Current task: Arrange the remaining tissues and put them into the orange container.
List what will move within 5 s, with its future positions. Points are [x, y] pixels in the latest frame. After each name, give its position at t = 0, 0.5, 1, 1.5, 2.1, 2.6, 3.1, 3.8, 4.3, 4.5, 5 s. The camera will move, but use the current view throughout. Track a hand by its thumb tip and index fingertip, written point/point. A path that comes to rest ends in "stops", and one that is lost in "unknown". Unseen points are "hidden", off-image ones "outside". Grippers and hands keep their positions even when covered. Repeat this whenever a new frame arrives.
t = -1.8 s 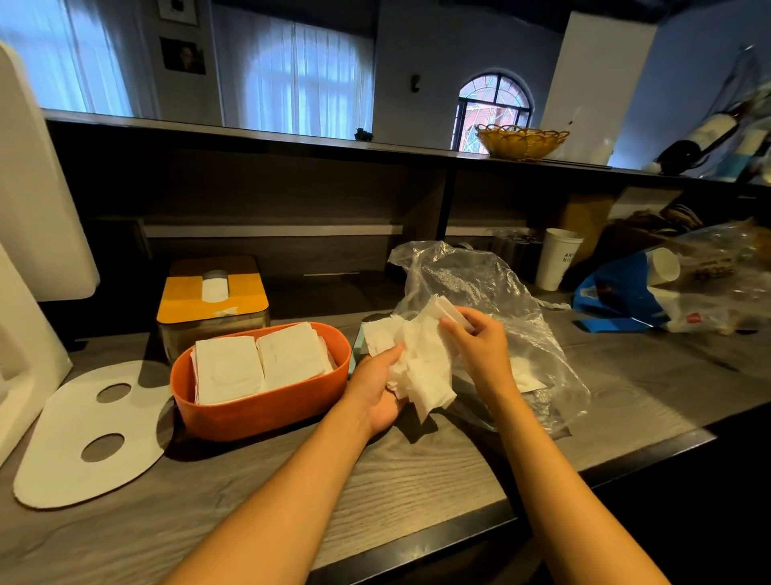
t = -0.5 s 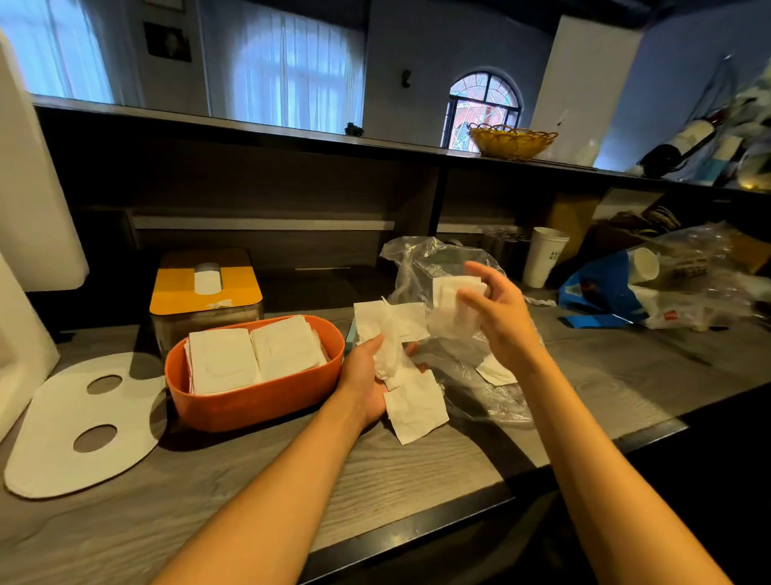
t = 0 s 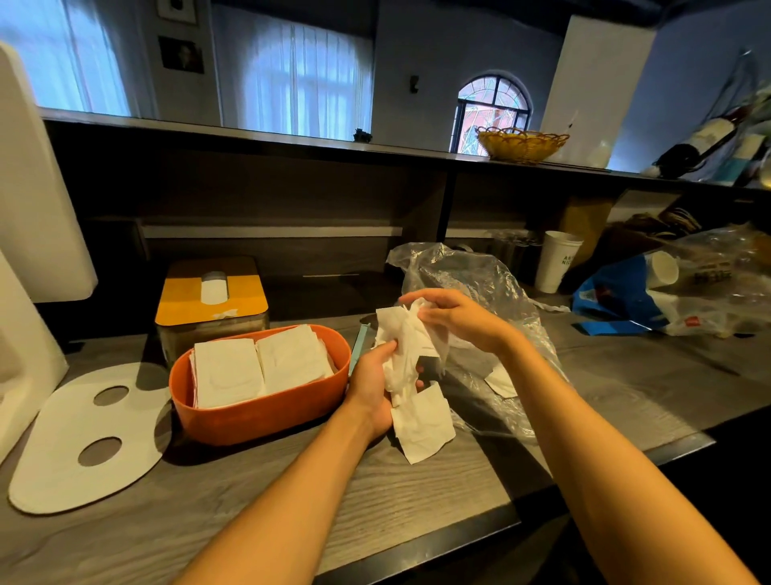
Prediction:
bunch of white tissues: [410, 362] [411, 373] [411, 367] [415, 385] [411, 383] [429, 364] [423, 361] [431, 347] [429, 355] [431, 356] [430, 348]
left hand: [399, 343]/[415, 339] [392, 334]/[417, 332] [389, 339]/[413, 341] [385, 343]/[410, 344] [390, 341]/[405, 342] [393, 346]/[416, 344] [419, 343]/[433, 341] [404, 343]/[427, 342] [409, 345]/[440, 342] [412, 346]/[440, 344] [384, 337]/[414, 332]
right hand: [420, 309]/[399, 304] [411, 329]/[396, 322] [464, 277]/[463, 283] [432, 378]/[436, 375] [426, 424]/[456, 390] [456, 354]/[463, 342] [441, 353]/[429, 321] [478, 290]/[480, 256] [445, 330]/[446, 333] [453, 327]/[446, 331] [472, 334]/[467, 330]

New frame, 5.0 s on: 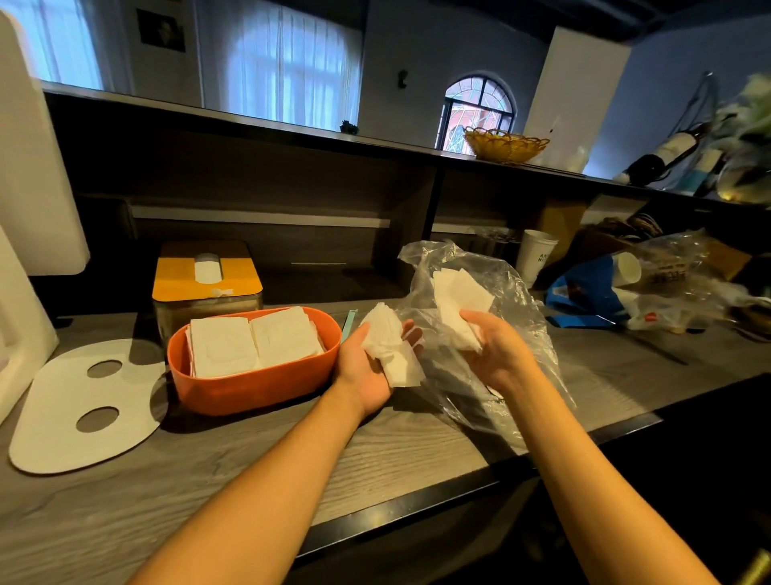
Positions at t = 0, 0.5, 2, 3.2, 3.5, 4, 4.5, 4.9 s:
bunch of white tissues: [416, 332] [415, 343] [418, 333] [415, 333] [411, 340] [411, 346] [415, 336] [416, 354]
left hand: [372, 321]/[400, 317] [375, 318]/[399, 318] [408, 335]/[411, 323] [398, 321]/[407, 316] [404, 330]/[424, 327] [401, 323]/[425, 326] [379, 314]/[420, 319] [397, 314]/[433, 323]
right hand: [455, 318]/[450, 316] [438, 342]/[440, 334] [432, 331]/[431, 314] [419, 327]/[413, 321] [422, 324]/[435, 289] [420, 325]/[422, 317] [450, 283]/[447, 273] [438, 308]/[432, 304]

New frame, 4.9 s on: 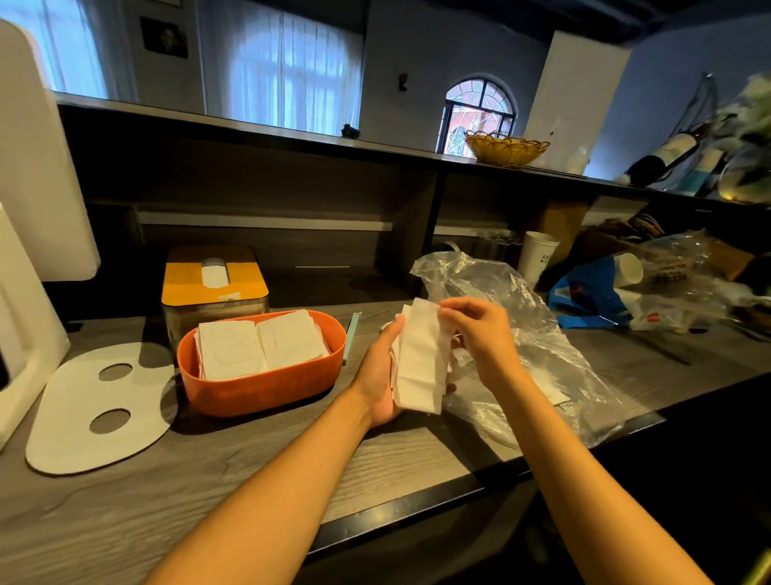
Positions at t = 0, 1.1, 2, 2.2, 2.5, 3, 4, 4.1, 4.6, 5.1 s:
bunch of white tissues: [419, 356] [416, 353] [423, 369] [409, 386] [358, 395] [353, 417] [352, 429] [351, 423] [311, 326] [288, 322]
left hand: [400, 317]/[435, 325] [393, 323]/[428, 329] [427, 369]/[436, 351] [413, 391]/[418, 369] [341, 394]/[338, 362] [323, 372]/[337, 398] [359, 390]/[365, 400] [348, 387]/[356, 380] [300, 319]/[311, 316] [270, 324]/[257, 341]
right hand: [441, 310]/[435, 307] [432, 329]/[430, 329] [426, 343]/[424, 321] [423, 367]/[420, 340] [382, 397]/[377, 373] [365, 362]/[367, 390] [381, 356]/[379, 405] [374, 344]/[374, 391] [322, 304]/[321, 298] [298, 309]/[303, 295]

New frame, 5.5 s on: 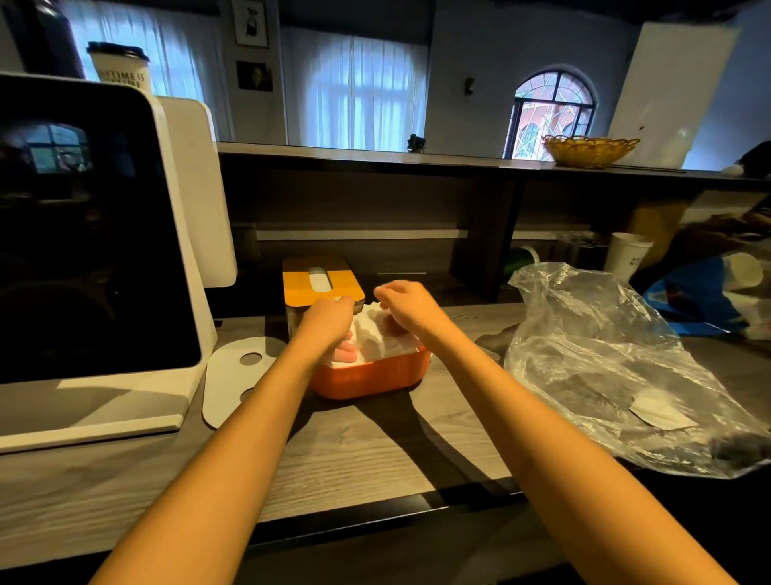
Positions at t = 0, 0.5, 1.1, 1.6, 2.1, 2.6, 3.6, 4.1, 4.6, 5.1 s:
single white tissue: [661, 410] [661, 410] hidden hidden hidden [572, 353] [438, 408] [469, 414] [411, 385] [334, 333]
clear plastic bag: [614, 368] [614, 368] [626, 362] [592, 362] [526, 347] [509, 334] [521, 340] stops
left hand: [346, 302]/[345, 319] [387, 263]/[403, 289] [623, 368]/[618, 352] [562, 352]/[547, 359] [496, 336]/[484, 328] [498, 323]/[498, 305] [428, 382]/[440, 382] [441, 385]/[454, 405] [414, 379]/[412, 360] [322, 327]/[316, 361]
right hand: [377, 291]/[376, 297] [428, 267]/[412, 282] [668, 361]/[637, 392] [617, 403]/[610, 401] [564, 383]/[547, 363] [577, 340]/[581, 316] [443, 416]/[436, 397] [488, 377]/[482, 373] [411, 334]/[401, 342] [336, 302]/[331, 300]

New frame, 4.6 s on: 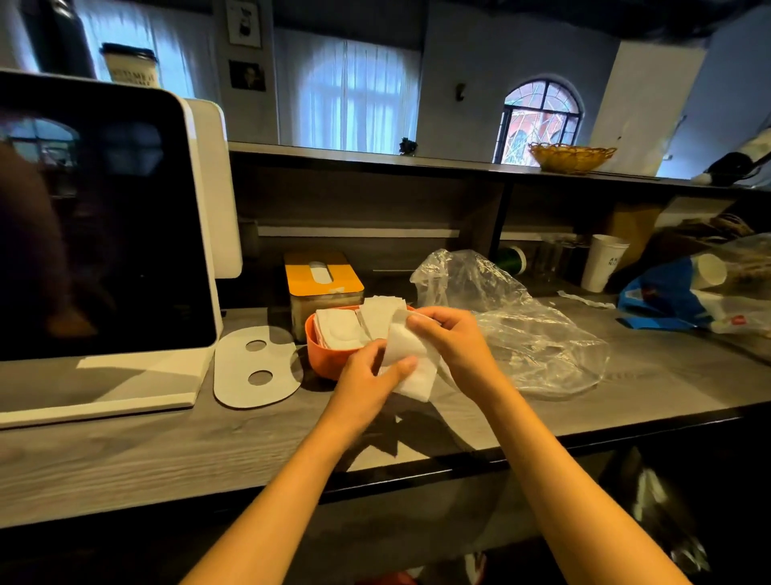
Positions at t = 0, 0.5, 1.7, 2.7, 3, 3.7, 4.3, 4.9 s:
bunch of white tissues: [381, 312] hidden [398, 291] [428, 388] [426, 391] [429, 405] [405, 351] [370, 311]
single white tissue: [411, 356] [343, 319] hidden hidden hidden hidden hidden hidden
left hand: [412, 356]/[409, 340] [326, 312]/[321, 342] [364, 273]/[371, 292] [404, 347]/[412, 361] [398, 354]/[408, 355] [418, 353]/[423, 376] [404, 333]/[403, 346] [353, 293]/[355, 287]
right hand: [409, 317]/[400, 324] [338, 291]/[333, 290] [405, 276]/[407, 267] [437, 350]/[433, 363] [436, 356]/[430, 360] [438, 348]/[432, 380] [416, 332]/[422, 309] [374, 290]/[374, 295]

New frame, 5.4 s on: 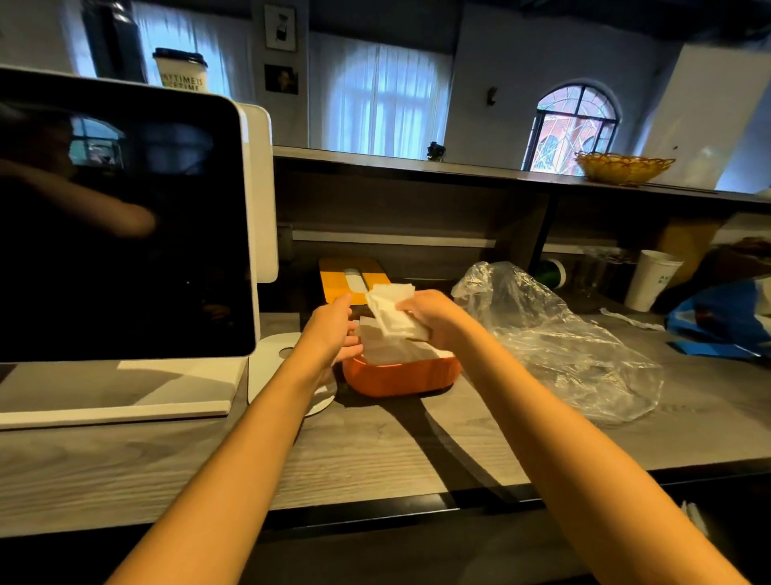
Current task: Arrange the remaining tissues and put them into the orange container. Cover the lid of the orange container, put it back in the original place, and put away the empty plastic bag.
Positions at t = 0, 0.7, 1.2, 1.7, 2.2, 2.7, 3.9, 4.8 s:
bunch of white tissues: [395, 311] [378, 340] [402, 341] [402, 341] [402, 341] [402, 341] hidden hidden
white lid with two holes: [279, 372] [279, 372] [279, 372] [279, 372] [304, 369] [299, 369] [413, 348] [405, 346]
left hand: [350, 297]/[351, 311] [346, 292]/[360, 308] [356, 285]/[370, 298] [389, 288]/[392, 312] [279, 350]/[299, 350] [242, 359]/[263, 366] [364, 327]/[358, 313] [368, 327]/[356, 323]
right hand: [397, 308]/[400, 309] [362, 304]/[363, 317] [417, 277]/[404, 293] [435, 292]/[433, 317] [334, 356]/[317, 370] [301, 375]/[326, 374] [468, 327]/[467, 318] [442, 315]/[439, 309]

